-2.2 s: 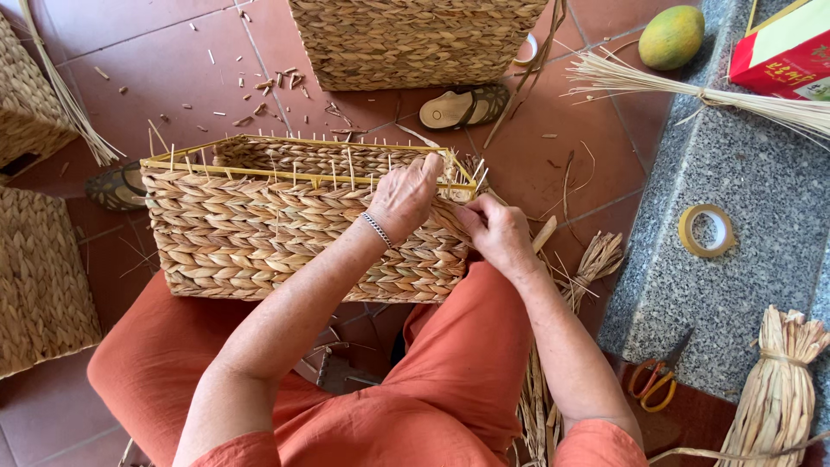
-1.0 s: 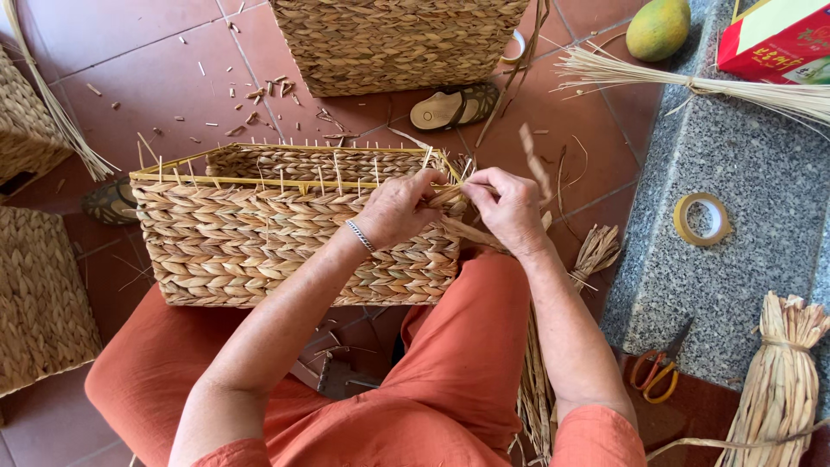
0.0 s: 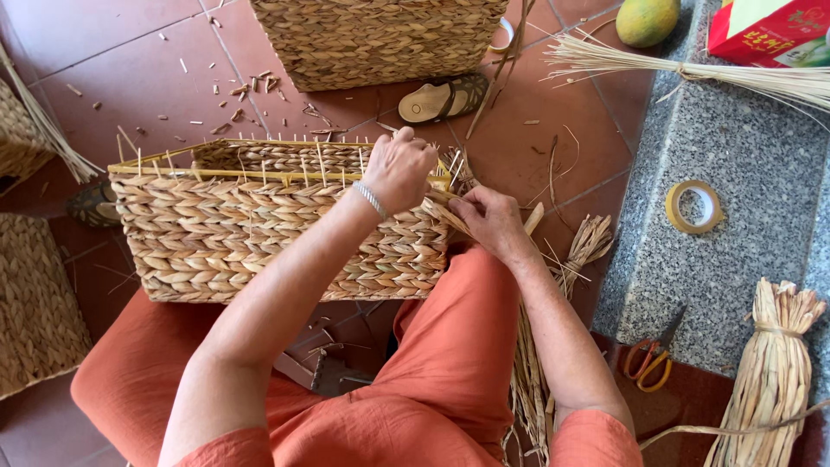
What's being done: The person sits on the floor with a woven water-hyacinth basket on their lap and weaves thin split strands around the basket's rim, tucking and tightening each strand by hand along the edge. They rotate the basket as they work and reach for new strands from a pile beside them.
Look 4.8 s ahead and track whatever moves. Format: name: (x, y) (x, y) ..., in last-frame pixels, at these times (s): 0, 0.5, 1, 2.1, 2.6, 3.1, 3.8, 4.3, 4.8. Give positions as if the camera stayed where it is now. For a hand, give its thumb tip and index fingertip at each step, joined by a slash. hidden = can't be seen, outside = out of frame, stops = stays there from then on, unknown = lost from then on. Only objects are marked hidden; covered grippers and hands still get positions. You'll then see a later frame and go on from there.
water-hyacinth weaving strands: (444, 208) (460, 202) (474, 217) (450, 176) (429, 241) (439, 220) (441, 215) (469, 199) (475, 202)
left hand: (420, 176)/(424, 166) (433, 190)/(430, 172) (427, 182)/(430, 180) (436, 207)/(455, 181) (433, 207)/(437, 202) (436, 196)/(434, 180) (442, 239)/(449, 201) (421, 211)/(444, 192) (437, 182)/(446, 162)
right hand: (453, 203)/(462, 205) (465, 235)/(478, 209) (526, 260)/(525, 240) (441, 231)/(440, 215) (466, 208)/(462, 199) (445, 203)/(433, 199) (469, 175)/(471, 182) (506, 176)/(504, 189) (510, 186)/(512, 185)

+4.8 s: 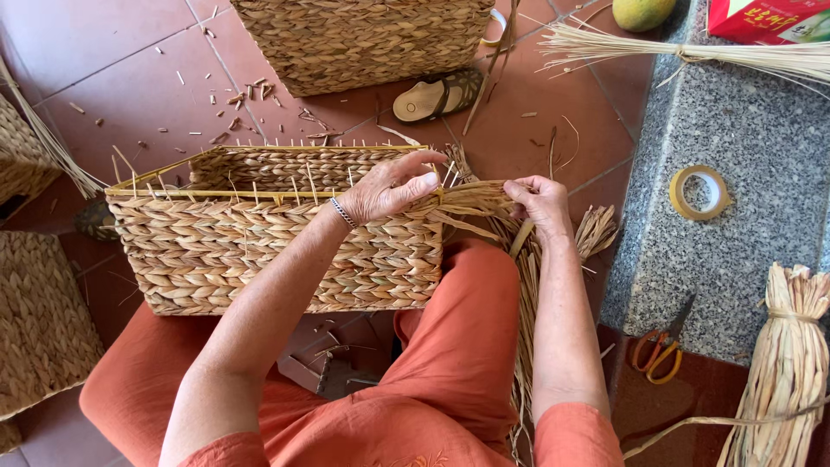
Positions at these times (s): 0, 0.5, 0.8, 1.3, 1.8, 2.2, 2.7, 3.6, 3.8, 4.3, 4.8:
woven water-hyacinth basket with yellow rim: (275, 233) (274, 233) (278, 232) (293, 230) (279, 233) (223, 284) (270, 231) (347, 295) (347, 292) (343, 300) (360, 279)
water-hyacinth weaving strands: (475, 200) (497, 209) (508, 198) (498, 198) (463, 203) (383, 168) (458, 212) (303, 342) (302, 323) (303, 305) (326, 294)
left hand: (433, 182)/(443, 161) (433, 208)/(430, 197) (436, 195)/(434, 183) (447, 198)/(446, 191) (424, 209)/(429, 206) (358, 183)/(363, 179) (439, 194)/(425, 199) (249, 304)/(248, 298) (250, 300)/(232, 271) (307, 303)/(290, 286) (297, 277)/(283, 271)
right hand: (510, 181)/(512, 180) (577, 184)/(577, 189) (596, 169)/(587, 170) (606, 196)/(592, 211) (460, 226)/(467, 204) (391, 167)/(384, 159) (460, 194)/(463, 208) (337, 317)/(340, 305) (340, 299)/(342, 289) (309, 296)/(310, 288) (335, 266)/(369, 265)

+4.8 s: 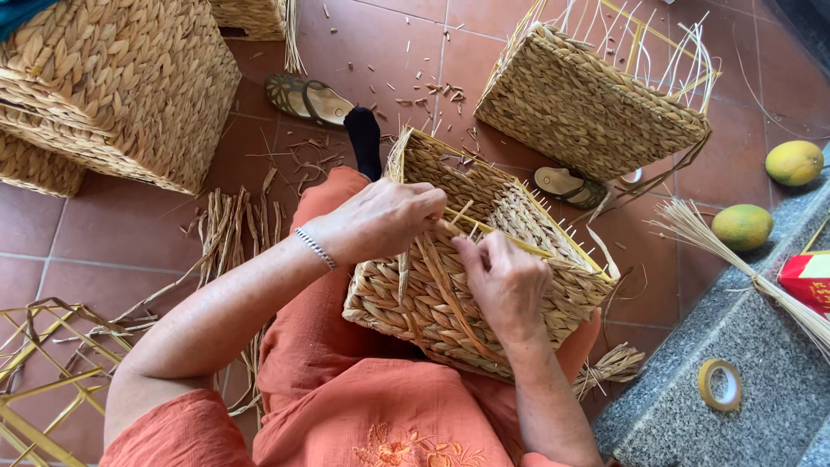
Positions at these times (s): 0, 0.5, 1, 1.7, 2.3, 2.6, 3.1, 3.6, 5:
water-hyacinth weaving strands: (438, 253) (438, 244) (464, 229) (467, 234) (454, 242) (463, 254) (513, 268) (502, 269) (470, 249)
left hand: (432, 225)/(427, 214) (450, 211)/(456, 176) (452, 198)/(452, 184) (449, 255)/(456, 233) (420, 248)/(427, 237) (449, 216)/(453, 207) (449, 214)/(435, 210) (434, 222)/(425, 214) (457, 214)/(471, 224)
right hand: (459, 238)/(481, 255) (422, 278)/(466, 246) (492, 235)/(498, 220) (485, 236)/(493, 230) (466, 237)/(493, 247) (481, 270)/(491, 265) (576, 288)/(598, 297) (494, 307)/(504, 289) (468, 268)/(466, 252)

